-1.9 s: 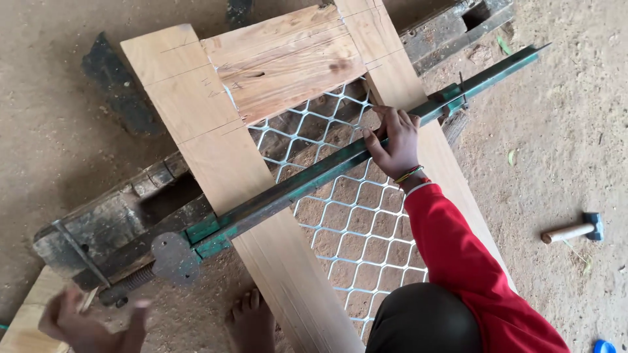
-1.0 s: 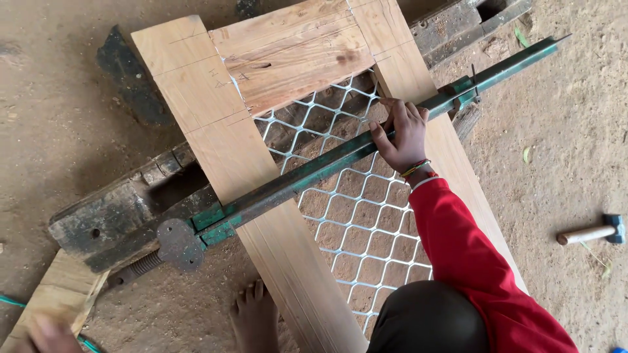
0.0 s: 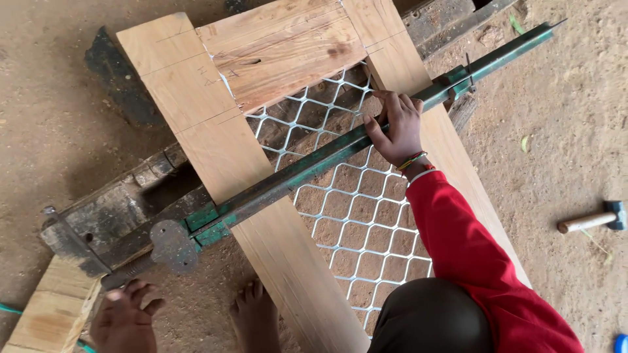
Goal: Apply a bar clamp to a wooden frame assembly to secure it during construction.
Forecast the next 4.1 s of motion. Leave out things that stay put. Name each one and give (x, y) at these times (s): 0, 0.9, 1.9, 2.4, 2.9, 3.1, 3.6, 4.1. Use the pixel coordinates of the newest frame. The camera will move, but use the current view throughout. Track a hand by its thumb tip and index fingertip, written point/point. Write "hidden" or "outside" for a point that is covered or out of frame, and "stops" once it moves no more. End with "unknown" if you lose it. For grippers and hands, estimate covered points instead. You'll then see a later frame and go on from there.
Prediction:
green metal bar clamp: (319, 162) (322, 159) (326, 164) (335, 166) (331, 163) (340, 167) stops
left hand: (118, 292)/(130, 282) (84, 238)/(81, 240) (96, 275)/(115, 288) (108, 271)/(123, 290) (102, 276)/(117, 294) (105, 276)/(119, 289) (115, 305)/(90, 289) (120, 307)/(95, 289)
right hand: (366, 119)/(375, 96) (367, 115)/(376, 93) (211, 266)/(159, 200) (208, 257)/(139, 215) (212, 262)/(174, 212) (209, 268)/(170, 214) (212, 271)/(161, 213) (211, 270)/(163, 212)

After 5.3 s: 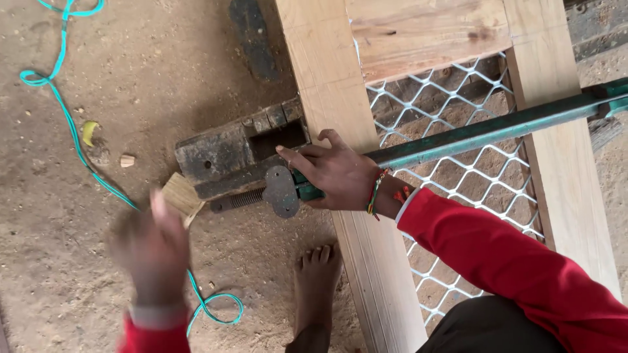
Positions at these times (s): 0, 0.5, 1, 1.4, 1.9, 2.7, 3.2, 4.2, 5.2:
green metal bar clamp: (446, 143) (445, 142) (443, 141) (445, 140) (444, 142) (446, 138) (453, 135) (451, 139) (403, 162)
left hand: (161, 200)/(164, 202) (191, 198)/(198, 214) (227, 217)/(240, 223) (225, 213)/(238, 222) (222, 214)/(230, 220) (278, 241)/(283, 243) (236, 240)/(233, 223) (221, 217)/(235, 225) (253, 244)/(258, 253)
right hand: (310, 207)/(281, 144) (311, 205)/(283, 144) (311, 203)/(283, 143) (312, 206)/(284, 143) (310, 204)/(284, 143) (318, 205)/(283, 145) (319, 197)/(281, 145) (313, 209)/(283, 149) (334, 200)/(301, 145)

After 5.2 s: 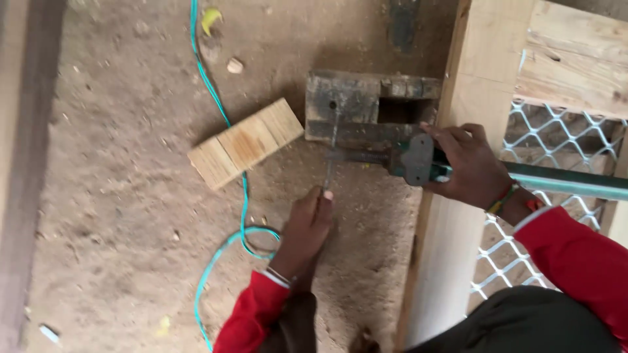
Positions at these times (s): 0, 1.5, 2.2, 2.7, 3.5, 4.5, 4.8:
green metal bar clamp: (535, 177) (549, 174) (543, 165) (544, 166) (544, 168) (549, 172) (548, 170)
left hand: (330, 196)/(326, 207) (335, 196)/(340, 220) (335, 161)/(345, 144) (343, 167)/(341, 151) (345, 140)/(347, 152) (343, 201)/(343, 190) (290, 195)/(306, 169)

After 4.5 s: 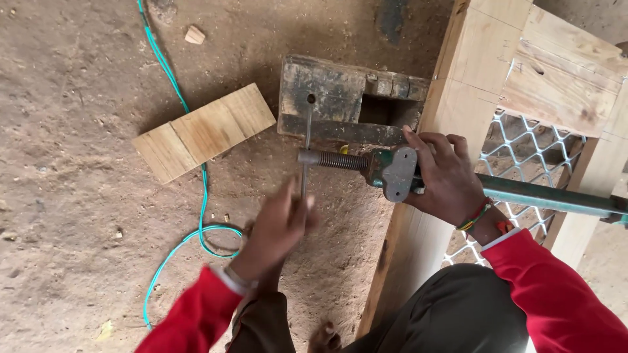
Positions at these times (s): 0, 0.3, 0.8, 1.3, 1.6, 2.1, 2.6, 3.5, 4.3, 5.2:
green metal bar clamp: (520, 193) (518, 191) (519, 190) (519, 190) (518, 194) (517, 189) (518, 190) (522, 189) (518, 189) (536, 188)
left hand: (312, 205)/(311, 192) (251, 194)/(273, 168) (339, 202)/(331, 154) (331, 125)/(317, 156) (330, 137)/(316, 149) (325, 130)/(316, 152) (338, 132)/(329, 141) (355, 166)/(353, 146) (300, 166)/(310, 166) (277, 163)/(279, 175)
right hand: (394, 200)/(409, 130) (393, 198)/(407, 129) (392, 200)/(407, 129) (392, 201)/(406, 129) (394, 200)/(404, 130) (397, 197)/(410, 129) (396, 196)/(411, 130) (393, 195)/(409, 129) (397, 194)/(409, 121) (394, 186)/(411, 129)

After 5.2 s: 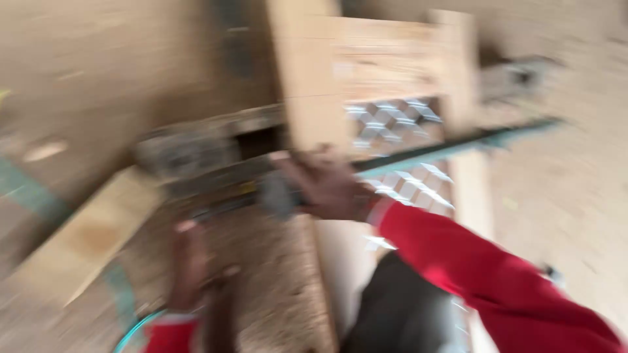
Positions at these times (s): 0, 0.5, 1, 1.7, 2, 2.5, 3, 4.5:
green metal bar clamp: (402, 160) (443, 154) (419, 165) (430, 163) (433, 156) (405, 142) (412, 150) (458, 155)
wooden frame with wire mesh: (407, 186) (407, 186) (407, 186) (502, 271) (507, 274) (447, 252) (436, 235) (536, 191)
right hand: (292, 208)/(277, 160) (295, 216)/(281, 157) (315, 233)/(313, 168) outside unknown

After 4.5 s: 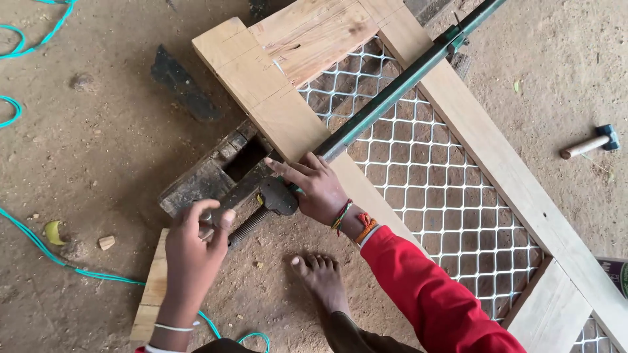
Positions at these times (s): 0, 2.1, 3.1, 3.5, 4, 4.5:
green metal bar clamp: (373, 110) (381, 77) (361, 66) (380, 93) (350, 100) (342, 111)
left hand: (231, 214)/(217, 208) (220, 244)/(220, 220) (322, 165)/(326, 112) (328, 150)/(327, 129) (227, 204)/(216, 218) (191, 166)/(210, 176)
right hand: (296, 192)/(269, 157) (229, 223)/(208, 183) (273, 279)/(255, 273) (251, 268)/(232, 263) (261, 258)/(230, 258) (255, 180)/(252, 137)

